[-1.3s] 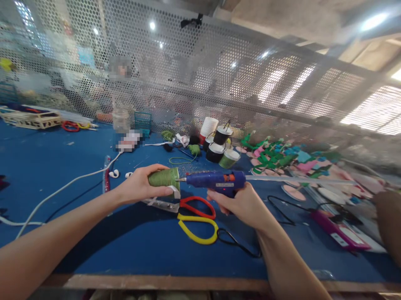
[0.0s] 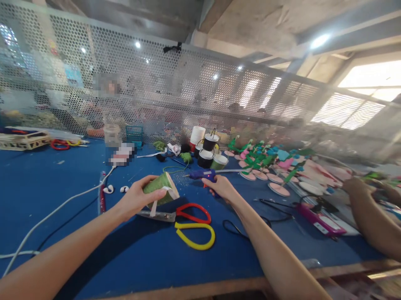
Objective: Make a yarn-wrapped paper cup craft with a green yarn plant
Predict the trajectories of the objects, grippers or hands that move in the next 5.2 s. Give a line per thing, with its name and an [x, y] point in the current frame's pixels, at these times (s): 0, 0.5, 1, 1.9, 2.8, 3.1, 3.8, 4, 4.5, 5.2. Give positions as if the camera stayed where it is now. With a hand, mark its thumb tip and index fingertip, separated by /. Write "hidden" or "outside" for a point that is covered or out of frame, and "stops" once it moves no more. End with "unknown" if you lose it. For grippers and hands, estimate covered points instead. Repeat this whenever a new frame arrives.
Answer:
green yarn-wrapped paper cup: [161, 188] [164, 191] [168, 190] [171, 203] [169, 210] [168, 212] [166, 208] [165, 202] [163, 206] [164, 199]
blue hot glue gun: [204, 175] [205, 179] [206, 184] stops
white ribbon strip: [166, 190] [167, 189] [170, 192] [170, 192] [167, 197] [167, 198] [168, 192] [168, 189] [168, 192] [171, 190]
left hand: [166, 188]/[164, 180] [169, 189]/[167, 182] [175, 206]/[165, 175] [164, 186]/[160, 189] [164, 191]/[159, 194] [164, 192]/[158, 194] [163, 185]/[178, 192] [163, 182]/[174, 188] [171, 193]/[172, 190] [175, 208]/[169, 187]
right hand: [202, 178]/[209, 185] [183, 191]/[181, 183] [180, 190]/[180, 192] [182, 199]/[180, 200] [181, 207]/[179, 207] [181, 209]/[178, 208] [182, 199]/[179, 190] [230, 160]/[221, 154] [175, 200]/[176, 204] [176, 199]/[178, 204]

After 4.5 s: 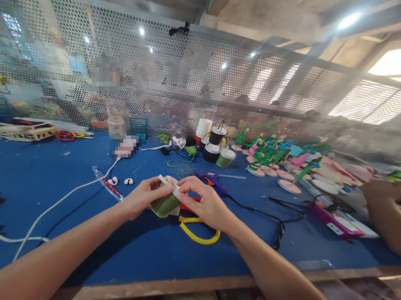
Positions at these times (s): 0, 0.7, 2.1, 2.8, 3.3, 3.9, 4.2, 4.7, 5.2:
white ribbon strip: [171, 186] [175, 184] [176, 182] [176, 179] [176, 179] [177, 184] [175, 183] [176, 186] [173, 186]
left hand: [174, 186]/[175, 184] [178, 201]/[172, 181] [178, 193]/[178, 192] [172, 181]/[183, 190] [172, 181]/[183, 192] [179, 200]/[172, 184] [179, 203]/[174, 177] [174, 190]/[173, 185] [171, 185]/[169, 190]
right hand: [179, 194]/[179, 198] [179, 193]/[182, 198] [181, 188]/[180, 194] [185, 184]/[183, 192] [187, 183]/[184, 193] [180, 189]/[179, 193] [179, 191]/[178, 193] [177, 194]/[180, 198] [175, 195]/[178, 198]

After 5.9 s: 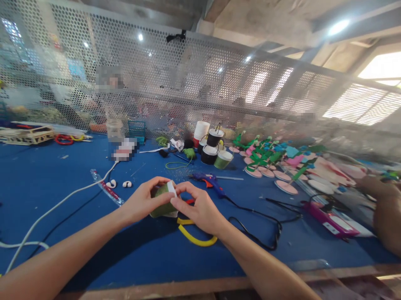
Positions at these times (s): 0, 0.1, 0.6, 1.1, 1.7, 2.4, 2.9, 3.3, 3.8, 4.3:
green yarn-wrapped paper cup: [164, 200] [165, 197] [166, 197] [167, 199] [166, 190] [169, 185] [169, 185] [166, 183] stops
blue hot glue gun: [209, 179] [209, 179] [209, 179] [209, 179] [209, 179] [209, 179] [212, 164] [217, 179] [211, 184] [212, 184]
white ribbon strip: [172, 188] [172, 189] [176, 193] [176, 196] [175, 183] [178, 183] [178, 179] [174, 182] stops
left hand: [175, 192]/[175, 185] [177, 196]/[174, 185] [176, 202]/[174, 183] [178, 205]/[172, 187] [173, 205]/[171, 172] [167, 195]/[179, 182] [163, 195]/[177, 195] [164, 193]/[168, 188] [165, 192]/[173, 179] [165, 191]/[168, 187]
right hand: [173, 199]/[174, 199] [174, 197]/[175, 199] [177, 193]/[179, 199] [191, 176]/[186, 182] [177, 200]/[181, 200] [215, 189]/[215, 190] [209, 173]/[210, 177] [209, 190]/[208, 193] [206, 198]/[207, 201] [207, 196]/[206, 198]

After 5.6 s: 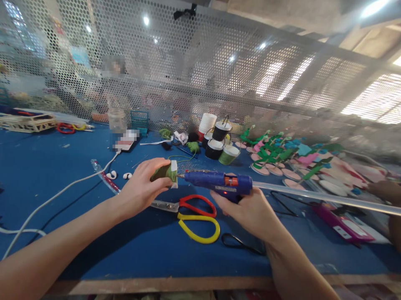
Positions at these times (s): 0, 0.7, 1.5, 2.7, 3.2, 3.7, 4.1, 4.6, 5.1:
green yarn-wrapped paper cup: [165, 174] [166, 175] [165, 175] [168, 176] [168, 176] [167, 176] [168, 177] [163, 178] [165, 183]
white ribbon strip: [174, 172] [176, 174] [175, 173] [177, 176] [178, 174] [176, 174] [177, 175] [175, 175] [179, 181]
left hand: [165, 184]/[171, 183] [160, 184]/[174, 185] [164, 185]/[171, 184] [165, 188]/[174, 184] [164, 188]/[173, 185] [166, 186]/[173, 183] [165, 188]/[172, 181] [166, 188]/[165, 165] [167, 195]/[169, 169]
right hand: [213, 193]/[209, 195] [211, 193]/[210, 197] [212, 192]/[209, 195] [216, 191]/[213, 196] [214, 192]/[212, 198] [215, 191]/[212, 194] [215, 192]/[219, 201] [213, 191]/[211, 198] [212, 190]/[209, 197]

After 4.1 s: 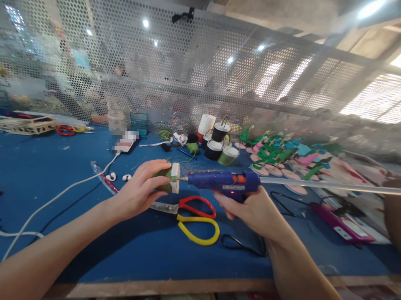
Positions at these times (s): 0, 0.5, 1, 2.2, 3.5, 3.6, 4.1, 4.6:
green yarn-wrapped paper cup: [167, 178] [162, 180] [164, 185] [166, 178] [165, 198] [165, 198] [165, 202] [165, 206]
blue hot glue gun: [226, 181] [220, 180] [218, 178] [210, 176] stops
white ribbon strip: [175, 177] [174, 177] [178, 183] [176, 172] [175, 191] [175, 190] [176, 195] [176, 195]
left hand: [164, 190]/[171, 183] [165, 190]/[164, 167] [166, 197]/[168, 171] [174, 190]/[164, 166] [167, 181]/[164, 188] [167, 181]/[164, 188] [170, 184]/[164, 186] [172, 188]/[176, 187]
right hand: [214, 193]/[218, 202] [211, 193]/[209, 199] [211, 191]/[208, 199] [180, 188]/[178, 178] [174, 203]/[177, 205] [174, 203]/[176, 206] [173, 208]/[176, 210] [169, 212]/[172, 202]

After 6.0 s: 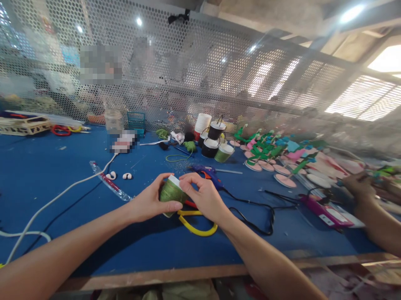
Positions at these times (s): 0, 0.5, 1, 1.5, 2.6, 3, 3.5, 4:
green yarn-wrapped paper cup: [172, 195] [173, 195] [174, 192] [167, 181] [170, 185] [151, 155] [166, 163] [169, 166]
white ribbon strip: [176, 182] [181, 181] [181, 178] [172, 167] [171, 180] [151, 148] [167, 161] [169, 156]
left hand: [181, 203]/[175, 177] [177, 193]/[178, 178] [172, 186]/[182, 180] [163, 173]/[175, 172] [178, 198]/[174, 174] [163, 157]/[157, 147] [170, 170]/[169, 155] [168, 166]/[176, 159]
right hand: [181, 181]/[180, 188] [198, 168]/[180, 185] [197, 171]/[183, 182] [200, 167]/[193, 171] [182, 180]/[177, 175] [209, 158]/[200, 164] [189, 168]/[184, 156] [176, 157]/[176, 159]

